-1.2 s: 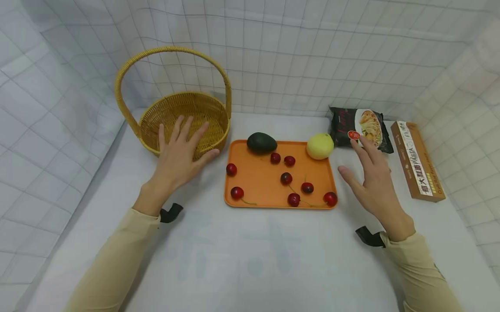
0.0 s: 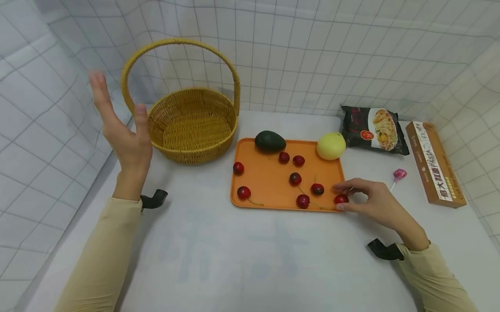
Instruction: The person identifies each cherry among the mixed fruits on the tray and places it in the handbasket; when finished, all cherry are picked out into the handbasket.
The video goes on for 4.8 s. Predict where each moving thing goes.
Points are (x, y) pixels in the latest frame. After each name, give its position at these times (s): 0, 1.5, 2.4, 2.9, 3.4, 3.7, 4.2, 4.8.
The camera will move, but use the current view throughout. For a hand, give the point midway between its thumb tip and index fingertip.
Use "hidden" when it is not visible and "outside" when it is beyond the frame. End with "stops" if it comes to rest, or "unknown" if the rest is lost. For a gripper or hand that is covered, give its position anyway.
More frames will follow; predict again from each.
red cherry: (341, 200) (322, 166) (221, 125) (219, 116) stops
left hand: (111, 90) (142, 118) stops
right hand: (328, 197) (309, 168) (212, 125) (242, 130) (274, 140) (284, 149) (289, 160) (284, 163)

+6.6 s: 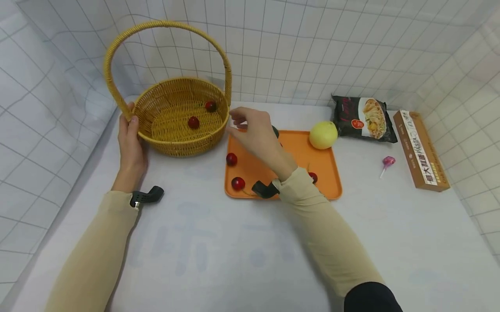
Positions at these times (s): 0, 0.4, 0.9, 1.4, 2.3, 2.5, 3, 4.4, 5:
red cherry: (277, 148) (277, 148) (277, 148) (277, 148) (268, 152) (263, 155) (262, 156) (199, 115) (199, 115)
right hand: (220, 122) (256, 128) (276, 128) (275, 142) (259, 154) (254, 157) (252, 158) (212, 129) (258, 150)

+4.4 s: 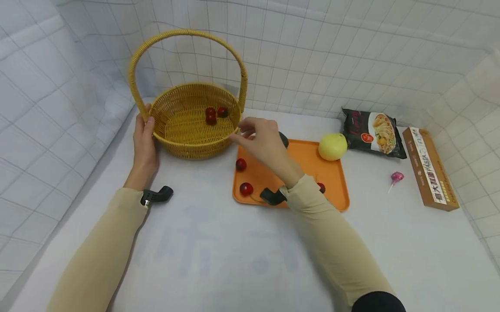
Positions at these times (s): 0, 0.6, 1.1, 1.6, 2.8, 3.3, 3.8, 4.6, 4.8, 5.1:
red cherry: (241, 164) (241, 164) (241, 164) (241, 164) (243, 130) (222, 128) stops
right hand: (225, 134) (269, 156) (260, 162) (236, 161) (230, 132) (231, 126) (258, 148) (289, 166) (289, 172) (285, 175)

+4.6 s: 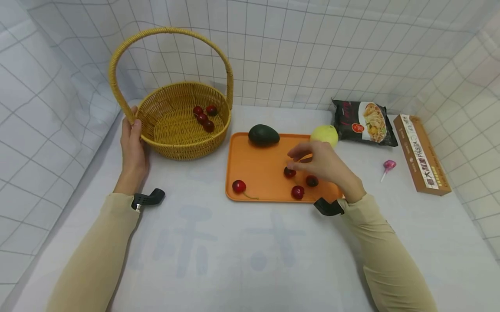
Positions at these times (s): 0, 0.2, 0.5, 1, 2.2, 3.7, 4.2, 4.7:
dark red cherry: (290, 172) (289, 171) (288, 170) (283, 161) (207, 129) (192, 132) stops
right hand: (280, 161) (281, 167) (277, 171) (272, 163) (200, 122) (251, 157) (234, 179) (228, 189)

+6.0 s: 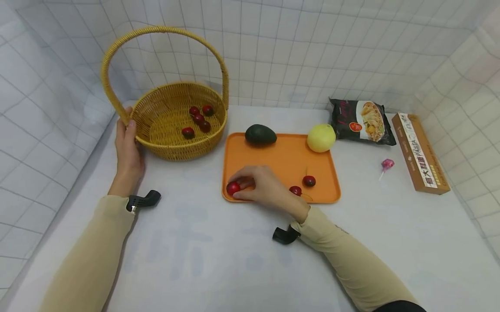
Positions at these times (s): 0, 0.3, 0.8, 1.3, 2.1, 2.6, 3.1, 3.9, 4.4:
red cherry: (233, 188) (233, 188) (234, 189) (232, 175) (191, 112) (166, 116) stops
right hand: (224, 189) (224, 189) (224, 190) (222, 178) (183, 115) (194, 110) (228, 124) (281, 148) (297, 160)

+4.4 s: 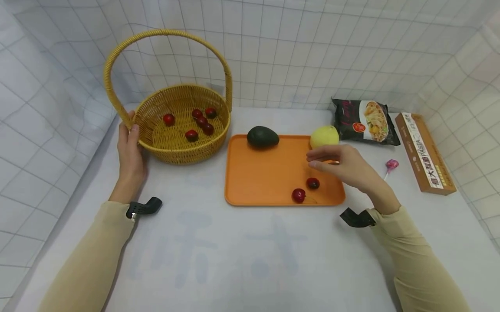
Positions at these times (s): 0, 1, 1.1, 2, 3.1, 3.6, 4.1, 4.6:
red cherry: (312, 183) (308, 182) (307, 181) (305, 176) (237, 133) (202, 120) (188, 128) (184, 115)
right hand: (301, 162) (299, 183) (298, 183) (296, 178) (228, 136) (192, 122) (184, 117) (198, 120)

